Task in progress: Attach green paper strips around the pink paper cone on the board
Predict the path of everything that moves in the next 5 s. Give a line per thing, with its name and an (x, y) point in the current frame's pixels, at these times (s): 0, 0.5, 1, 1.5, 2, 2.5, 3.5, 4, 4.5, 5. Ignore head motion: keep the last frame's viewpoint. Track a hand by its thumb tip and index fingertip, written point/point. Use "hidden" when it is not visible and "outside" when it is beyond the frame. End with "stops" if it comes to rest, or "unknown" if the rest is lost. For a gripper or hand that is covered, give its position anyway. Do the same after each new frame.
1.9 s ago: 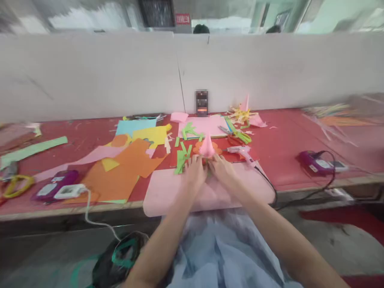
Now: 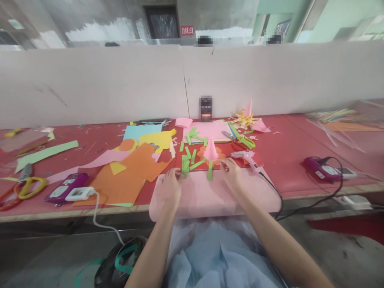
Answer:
pink hot glue gun: (246, 157) (246, 156) (245, 156) (246, 153) (244, 152) (243, 152) (243, 152) (234, 154) stops
left hand: (179, 176)/(181, 172) (181, 174)/(180, 174) (209, 140)/(208, 137) (212, 135)/(212, 135) (214, 136)/(214, 136) (213, 137)/(214, 136) (202, 155)/(204, 155) (204, 159)/(206, 157) (205, 159)/(206, 157) (208, 161)/(206, 158)
right hand: (223, 164)/(218, 162) (247, 159)/(254, 158) (245, 162)/(250, 160) (245, 159)/(250, 157) (243, 160)/(250, 157) (241, 160)/(249, 156) (240, 160)/(249, 157) (233, 162)/(239, 158) (236, 163)/(240, 157) (238, 162)/(240, 159)

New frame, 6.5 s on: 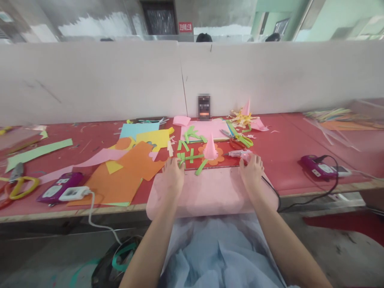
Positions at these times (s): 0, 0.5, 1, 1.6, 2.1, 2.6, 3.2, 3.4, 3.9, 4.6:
green paper strip: hidden hidden hidden (193, 156) (193, 156) (193, 156) (204, 157) (208, 158) (218, 159) (221, 154)
left hand: (182, 163)/(181, 162) (187, 155)/(185, 153) (192, 158)/(193, 152) (193, 158)/(197, 153) (190, 152)/(192, 149) (190, 153)/(192, 152) (192, 146)/(194, 141) (214, 160)/(219, 154) (215, 159)/(216, 152) (217, 163)/(216, 164)
right hand: (244, 159)/(248, 155) (244, 161)/(243, 155) (243, 161)/(241, 157) (243, 161)/(239, 158) (242, 162)/(237, 159) (240, 162)/(236, 159) (230, 162)/(225, 161) (220, 163)/(217, 156) (221, 160)/(219, 161) (221, 158)/(222, 159)

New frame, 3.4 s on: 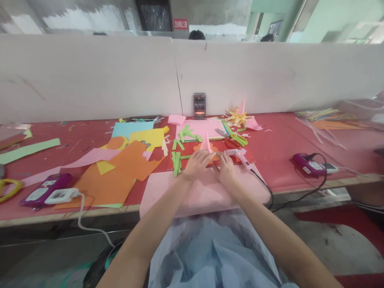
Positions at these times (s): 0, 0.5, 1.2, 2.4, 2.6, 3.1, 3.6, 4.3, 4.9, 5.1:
green paper strip: (202, 157) (213, 158) (216, 153) (210, 155) (213, 156) (215, 154) (208, 164) (215, 155) (209, 166) (209, 167)
left hand: (208, 159)/(214, 154) (209, 158)/(211, 151) (211, 162)/(211, 163) (208, 159)/(208, 162) (211, 163)/(211, 165) (212, 164)/(214, 165) (206, 156)/(207, 157) (215, 167)/(216, 167) (207, 159)/(207, 161) (206, 157)/(207, 159)
right hand: (215, 162)/(212, 155) (216, 159)/(214, 160) (216, 157)/(217, 158) (227, 153)/(224, 158) (218, 156)/(217, 158) (216, 158)/(216, 162) (210, 164)/(209, 165) (216, 157)/(215, 162) (210, 163)/(209, 166) (211, 165)/(210, 170)

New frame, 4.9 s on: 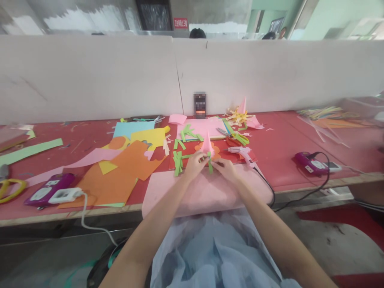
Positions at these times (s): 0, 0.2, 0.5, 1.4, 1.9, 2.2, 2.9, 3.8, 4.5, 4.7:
right hand: (212, 163)/(211, 166) (212, 164)/(211, 169) (212, 164)/(212, 169) (217, 159)/(221, 166) (216, 160)/(219, 167) (217, 160)/(219, 167) (217, 160)/(220, 167) (217, 161)/(221, 167) (225, 153)/(222, 163) (223, 153)/(222, 165)

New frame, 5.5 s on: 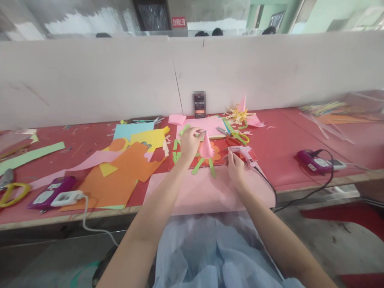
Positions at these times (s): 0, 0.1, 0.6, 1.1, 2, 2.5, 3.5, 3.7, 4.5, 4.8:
green paper strip: (197, 166) (198, 167) (196, 160) (192, 157) stops
green paper strip: (212, 167) (212, 167) (207, 166) (202, 162) (194, 166) stops
bunch of green paper strips: (176, 158) (176, 158) (176, 158) (176, 158) (176, 158) (177, 164) (171, 152) (180, 152) (182, 151) (185, 152)
left hand: (203, 132)/(203, 131) (206, 131)/(205, 132) (206, 130)/(207, 131) (203, 125)/(204, 125) (194, 133)/(196, 131) (178, 162)/(175, 160) (173, 157)/(171, 151) (180, 155)/(178, 150) (180, 154)/(181, 156) (185, 154)/(184, 154)

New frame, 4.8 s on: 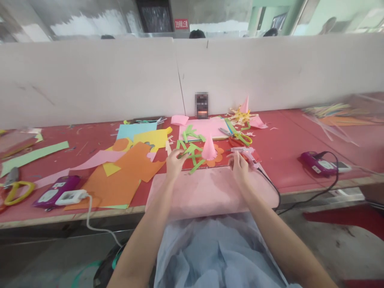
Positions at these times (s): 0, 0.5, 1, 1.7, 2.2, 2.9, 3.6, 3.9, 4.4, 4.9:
pink hot glue gun: (246, 152) (246, 152) (246, 152) (246, 152) (246, 152) (246, 152) (246, 152) (246, 152) (246, 151) (231, 154)
green paper strip: (197, 166) (197, 166) (197, 166) (197, 166) (197, 166) (197, 166) (197, 166) (204, 163) (202, 169) (201, 170)
bunch of green paper strips: (190, 152) (198, 159) (191, 159) (184, 166) stops
green paper strip: hidden (205, 156) (223, 158) (226, 165) hidden hidden (226, 163) stops
left hand: (188, 154)/(187, 154) (198, 162)/(197, 161) (191, 157)/(193, 156) (176, 154)/(179, 155) (183, 162)/(183, 162) (178, 152)/(177, 151) (192, 155)/(189, 156) (206, 159)/(203, 161) (200, 161)/(203, 160) (201, 163)/(202, 161)
right hand: (236, 153)/(227, 159) (203, 158)/(203, 163) (224, 156)/(228, 160) (222, 156)/(219, 154) (217, 164)/(214, 164) (224, 159)/(221, 159) (254, 156)/(258, 155) (247, 156)/(254, 157) (246, 157)/(253, 156) (231, 162)/(236, 156)

